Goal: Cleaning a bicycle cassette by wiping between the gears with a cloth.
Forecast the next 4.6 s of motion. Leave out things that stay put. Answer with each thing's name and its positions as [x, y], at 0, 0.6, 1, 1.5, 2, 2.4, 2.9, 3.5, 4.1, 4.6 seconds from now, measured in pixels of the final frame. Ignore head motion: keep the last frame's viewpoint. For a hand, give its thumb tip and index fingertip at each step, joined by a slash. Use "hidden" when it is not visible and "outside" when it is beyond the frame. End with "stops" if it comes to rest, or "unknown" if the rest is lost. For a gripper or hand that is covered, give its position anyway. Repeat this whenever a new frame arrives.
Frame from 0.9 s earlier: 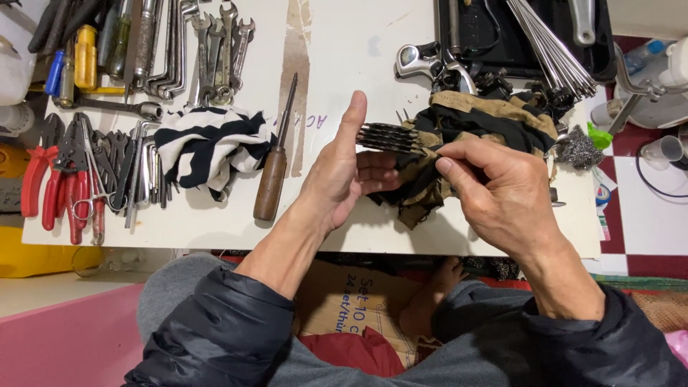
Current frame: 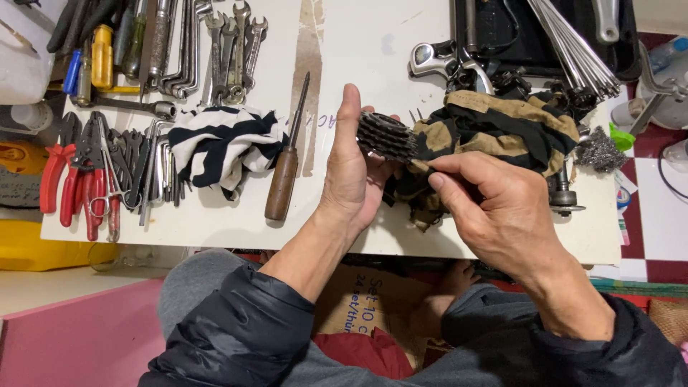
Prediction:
dark metal bicycle cassette: [386, 137] [376, 127] [382, 131] [388, 135] [386, 135] [387, 138] [382, 134] [386, 139] [378, 142] [372, 138]
left hand: [348, 92]/[373, 112] [336, 83]/[365, 89] [353, 86]/[369, 95] [365, 101]/[370, 101] [365, 100]/[367, 102] [356, 87]/[379, 104] [327, 85]/[378, 102] [349, 98]/[369, 89] [335, 101]/[363, 96] [316, 90]/[364, 108]
right hand: [435, 177]/[431, 166] [430, 182]/[426, 173] [423, 179]/[420, 169] [418, 178]/[418, 176] [422, 177]/[421, 176] [424, 186]/[426, 195] [436, 182]/[433, 181] [421, 178]/[419, 179] [411, 181]/[409, 183] [409, 189]/[408, 188]

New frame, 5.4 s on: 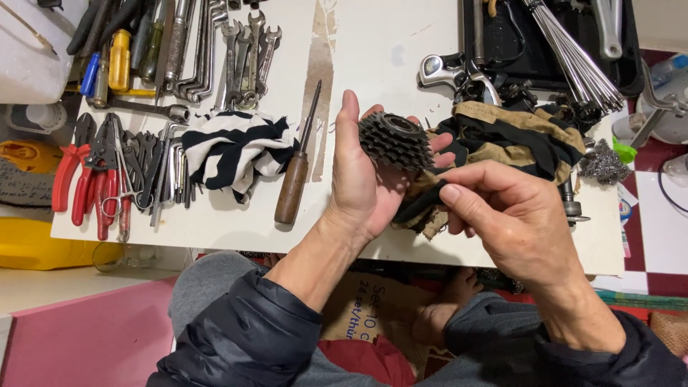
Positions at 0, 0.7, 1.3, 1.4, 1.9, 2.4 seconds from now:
right hand: [445, 193]/[441, 185] [471, 168]/[467, 163] [450, 184]/[449, 182] [450, 184]/[449, 182] [447, 186]/[450, 167] [467, 204]/[451, 170]

